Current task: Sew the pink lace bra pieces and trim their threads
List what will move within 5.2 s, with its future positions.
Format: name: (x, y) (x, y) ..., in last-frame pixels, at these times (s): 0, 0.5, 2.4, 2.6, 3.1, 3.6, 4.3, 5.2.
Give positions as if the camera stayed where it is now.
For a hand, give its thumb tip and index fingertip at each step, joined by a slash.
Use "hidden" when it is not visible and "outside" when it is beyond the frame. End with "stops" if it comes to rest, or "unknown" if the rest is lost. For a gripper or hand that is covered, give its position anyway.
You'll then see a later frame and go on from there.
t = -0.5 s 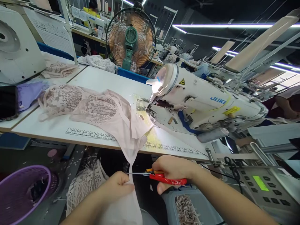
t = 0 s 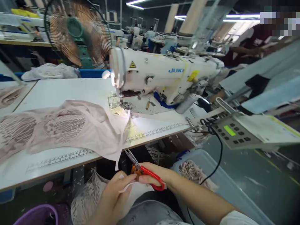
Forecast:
red and orange scissors: (142, 170) (152, 180) (147, 191) (146, 193) (141, 188) (167, 175) (173, 176) (177, 181)
pink lace bra piece: (120, 200) (126, 192) (134, 191) (128, 194) (125, 196) (147, 191) (149, 187) (152, 188)
left hand: (128, 185)/(139, 176) (131, 181)/(131, 183) (133, 196)/(145, 181) (138, 188)/(141, 190) (126, 184)/(124, 188) (148, 172)/(139, 171) (150, 170)/(139, 164) (155, 167)/(143, 156)
right hand: (140, 180)/(141, 180) (149, 187)/(153, 181) (144, 190)/(152, 187) (141, 196)/(152, 189) (135, 202)/(146, 189) (165, 189)/(170, 178) (176, 201)/(178, 180) (175, 201)/(186, 185)

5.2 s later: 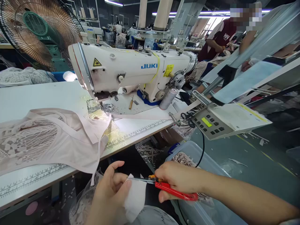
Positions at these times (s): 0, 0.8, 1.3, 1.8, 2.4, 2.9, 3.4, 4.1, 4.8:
red and orange scissors: (159, 184) (162, 188) (163, 190) (163, 191) (163, 183) (148, 186) (145, 179) (161, 169) (133, 152)
pink lace bra piece: (130, 200) (130, 200) (128, 201) (130, 201) (130, 200) (129, 205) (132, 204) (124, 201) (112, 175)
left hand: (132, 176)/(123, 164) (130, 178)/(121, 166) (129, 178)/(120, 166) (131, 177)/(122, 166) (130, 180)/(121, 167) (129, 190)/(117, 173) (130, 188)/(129, 162) (115, 187)/(113, 190) (94, 159)/(97, 156)
right hand: (157, 208)/(169, 186) (160, 213)/(164, 183) (160, 214)/(167, 189) (162, 200)/(170, 195) (159, 209)/(167, 184) (135, 210)/(143, 191) (139, 188)/(144, 183) (145, 170)/(151, 171) (128, 152)/(129, 153)

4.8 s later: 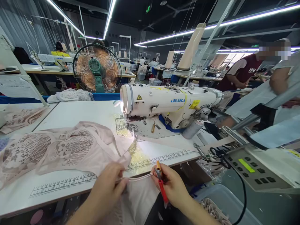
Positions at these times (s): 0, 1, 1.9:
red and orange scissors: (160, 180) (130, 174) (128, 183)
pink lace bra piece: (138, 200) (117, 196) (115, 183)
left hand: (123, 176)/(124, 173) (107, 180)/(110, 180) (102, 193)/(111, 182)
right hand: (154, 178)/(155, 179) (139, 172)/(138, 173) (131, 172)/(128, 179)

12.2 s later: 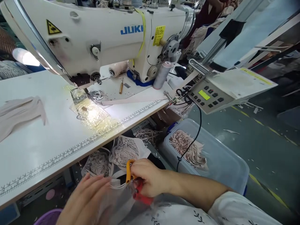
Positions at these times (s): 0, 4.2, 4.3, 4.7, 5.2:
red and orange scissors: (134, 182) (146, 174) (147, 168) (157, 175) (157, 172)
pink lace bra piece: (117, 191) hidden (124, 191) stops
right hand: (133, 187)/(140, 181) (140, 195)/(148, 173) (149, 199)/(153, 172) (161, 203)/(163, 176) unknown

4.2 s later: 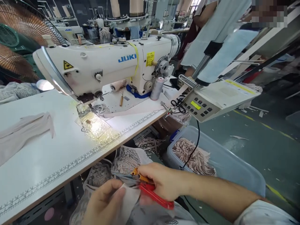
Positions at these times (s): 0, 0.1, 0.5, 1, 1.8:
red and orange scissors: (146, 184) (148, 179) (158, 185) (157, 183) (156, 178)
right hand: (141, 207)/(148, 183) (151, 212)/(153, 182) (163, 216)/(164, 187) unknown

